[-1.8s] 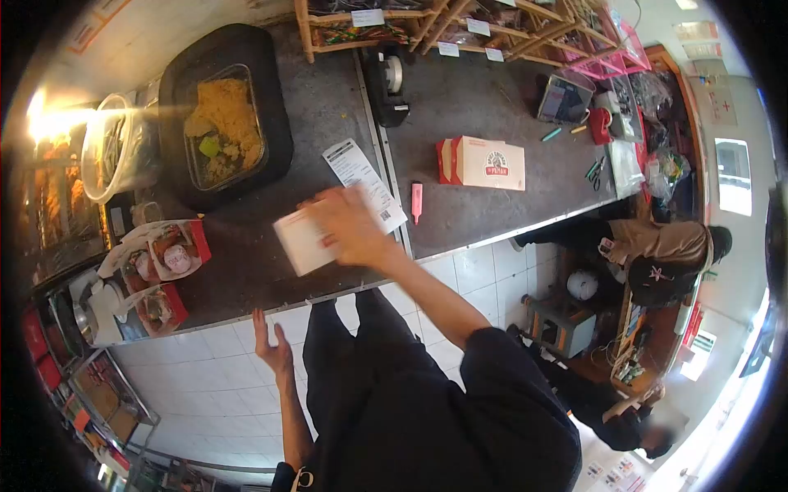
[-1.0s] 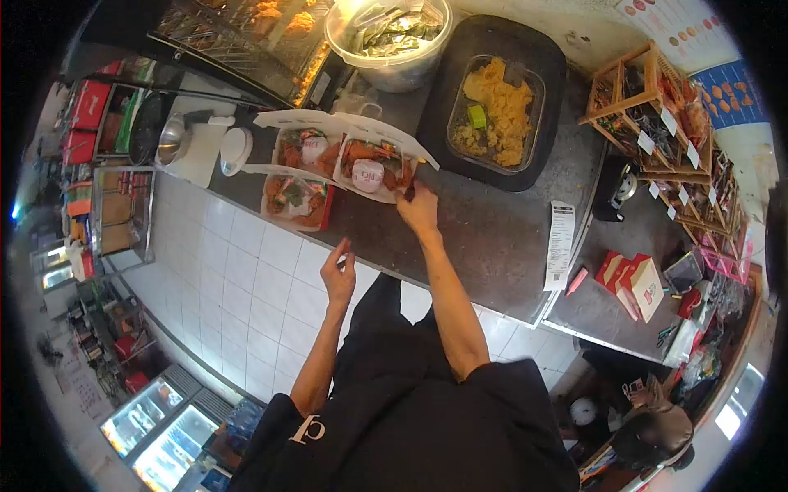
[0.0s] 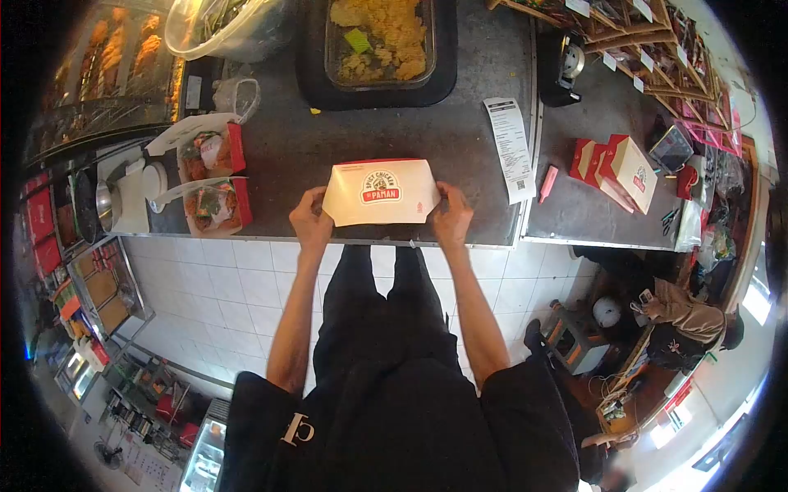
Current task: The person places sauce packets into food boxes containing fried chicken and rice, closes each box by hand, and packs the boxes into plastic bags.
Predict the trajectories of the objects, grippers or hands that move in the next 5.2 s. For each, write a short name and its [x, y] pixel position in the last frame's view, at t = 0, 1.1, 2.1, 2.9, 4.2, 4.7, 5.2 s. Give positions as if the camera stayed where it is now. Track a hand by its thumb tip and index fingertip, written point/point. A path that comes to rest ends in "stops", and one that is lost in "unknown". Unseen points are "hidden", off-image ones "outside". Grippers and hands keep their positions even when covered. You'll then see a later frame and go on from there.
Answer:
red and cream chicken box: [382, 193] [380, 195] [387, 189] [382, 188] [412, 156] [536, 215] [582, 212]
left hand: [330, 197]/[327, 189] [357, 227]/[350, 165] [370, 224]/[379, 200] [368, 220]/[380, 197] [403, 194]/[405, 168] [322, 263]/[319, 247] [228, 268]/[213, 261]
right hand: [438, 201]/[439, 183] [399, 216]/[398, 168] [431, 237]/[430, 208] [569, 108]/[561, 112] [440, 188]/[468, 162] [545, 234]/[556, 196] [346, 224]/[358, 193]

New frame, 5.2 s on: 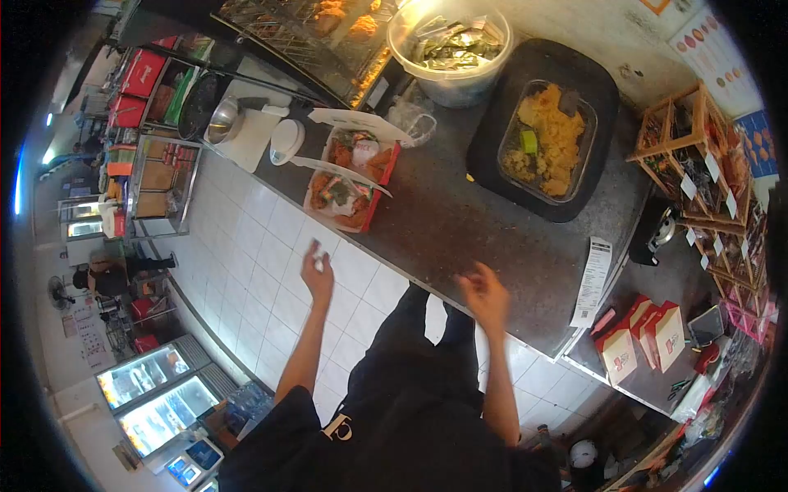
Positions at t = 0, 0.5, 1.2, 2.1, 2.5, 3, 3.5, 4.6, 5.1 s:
red and cream chicken box: [342, 198] [403, 235] [477, 275] [473, 276] [474, 274] [475, 280] [476, 279] [489, 282] hidden
left hand: [324, 254]/[314, 240] [362, 237]/[364, 235] [426, 245]/[431, 236] [446, 257]/[440, 240] [463, 269]/[472, 239] [450, 284]/[471, 243] [436, 285]/[467, 262] [459, 294]/[474, 287] unknown
right hand: [460, 282]/[478, 264] [434, 259]/[443, 241] [518, 312]/[524, 296] [497, 291]/[506, 288] [475, 281]/[486, 259] [472, 308]/[486, 269] [481, 309]/[480, 284] [657, 251]/[654, 260] unknown

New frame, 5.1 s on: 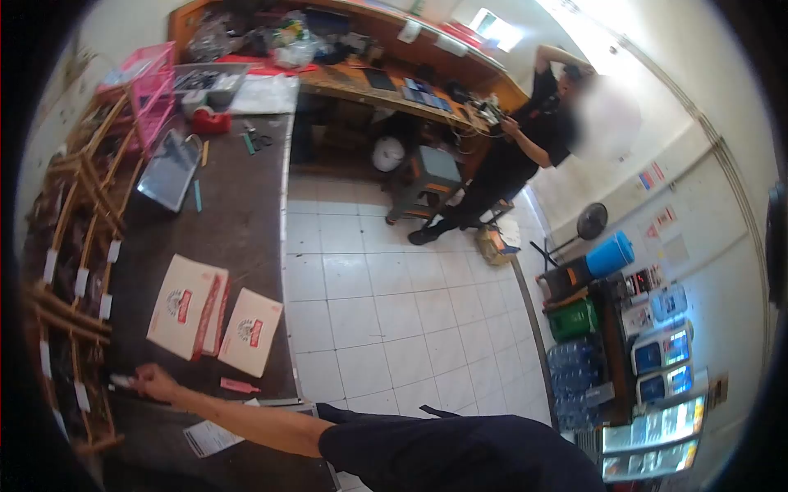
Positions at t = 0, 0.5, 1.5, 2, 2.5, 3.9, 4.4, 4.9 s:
red and cream chicken box: hidden hidden outside outside [253, 345] [246, 335] stops

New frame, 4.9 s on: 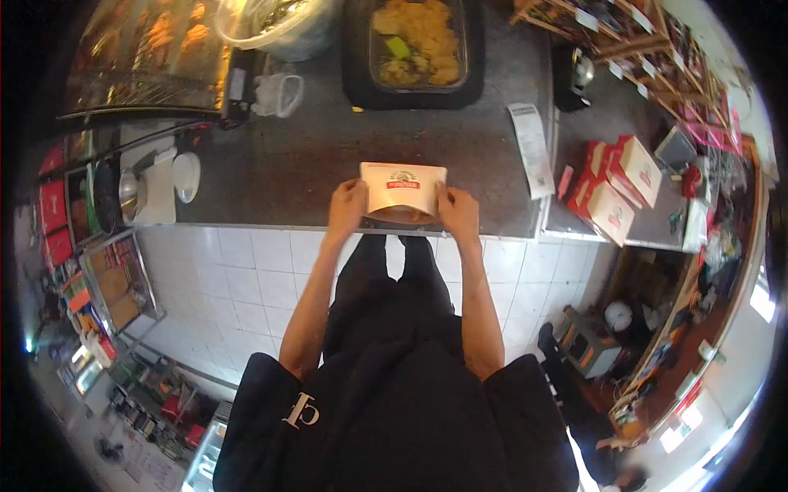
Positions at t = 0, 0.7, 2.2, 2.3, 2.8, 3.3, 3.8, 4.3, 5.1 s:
red and cream chicken box: [403, 192] [398, 200] [429, 175] [432, 171] [436, 170] [454, 157] [456, 159] [563, 210] [631, 220]
left hand: [364, 190]/[361, 182] [385, 223]/[383, 166] [437, 202]/[446, 180] [441, 200]/[450, 178] [444, 197]/[451, 174] [457, 189]/[461, 164] [456, 192]/[461, 167] [388, 237]/[387, 229] [645, 250]/[651, 231]
right hand: [442, 191]/[443, 199] [409, 226]/[403, 180] [584, 79]/[579, 95] [591, 80]/[582, 92] [578, 115]/[576, 123] [466, 178]/[469, 184] [486, 184]/[502, 168] [542, 229]/[564, 176] [661, 270]/[666, 266]

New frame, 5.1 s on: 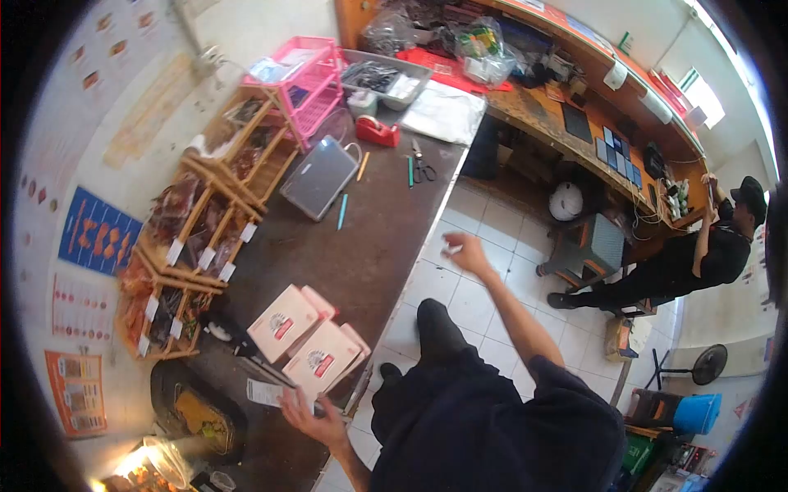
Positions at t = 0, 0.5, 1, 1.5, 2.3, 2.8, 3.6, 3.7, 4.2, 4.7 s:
clear plastic bag: [445, 113] [445, 113] [445, 110] [459, 83] [439, 90] [443, 92] [467, 102] [466, 100] [459, 115] [491, 66]
left hand: [319, 394]/[298, 386] [465, 183]/[460, 175] [477, 118]/[470, 115] [455, 110]/[455, 122] [429, 81]/[436, 86] [432, 85]/[438, 89] [477, 111]/[459, 105] [476, 109]/[458, 102] [484, 108]/[458, 91] [479, 124]/[464, 106]
right hand: [443, 252]/[442, 237] [451, 109]/[447, 108] [449, 118]/[443, 113] [445, 75]/[452, 75] [455, 113]/[451, 115] [464, 115]/[452, 109] [477, 113]/[476, 113] [476, 111]/[476, 111] [470, 120]/[468, 120] [500, 46]/[496, 49]

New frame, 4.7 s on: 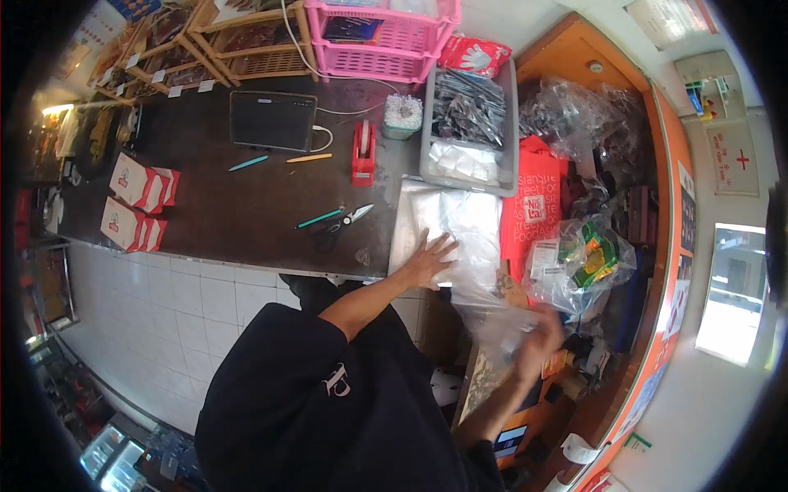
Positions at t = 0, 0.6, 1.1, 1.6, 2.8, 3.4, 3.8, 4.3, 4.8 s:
clear plastic bag: [492, 310] [530, 287] [402, 228] [347, 264] [293, 258] [264, 298] [186, 150] [202, 261] [168, 264]
left hand: [435, 289]/[458, 262] [401, 297]/[398, 274] [304, 213]/[329, 199] [299, 259]/[302, 262] [218, 278]/[217, 300] [211, 309]/[203, 305] [155, 333]/[146, 328] [170, 289]/[174, 285] [141, 278]/[145, 271]
right hand: [537, 324]/[533, 315] [656, 252]/[639, 240] [530, 200]/[516, 215] [438, 227]/[444, 225] [422, 249]/[423, 244] [315, 262]/[309, 243] [332, 236]/[335, 217] [272, 232]/[268, 220] [216, 237]/[219, 226]

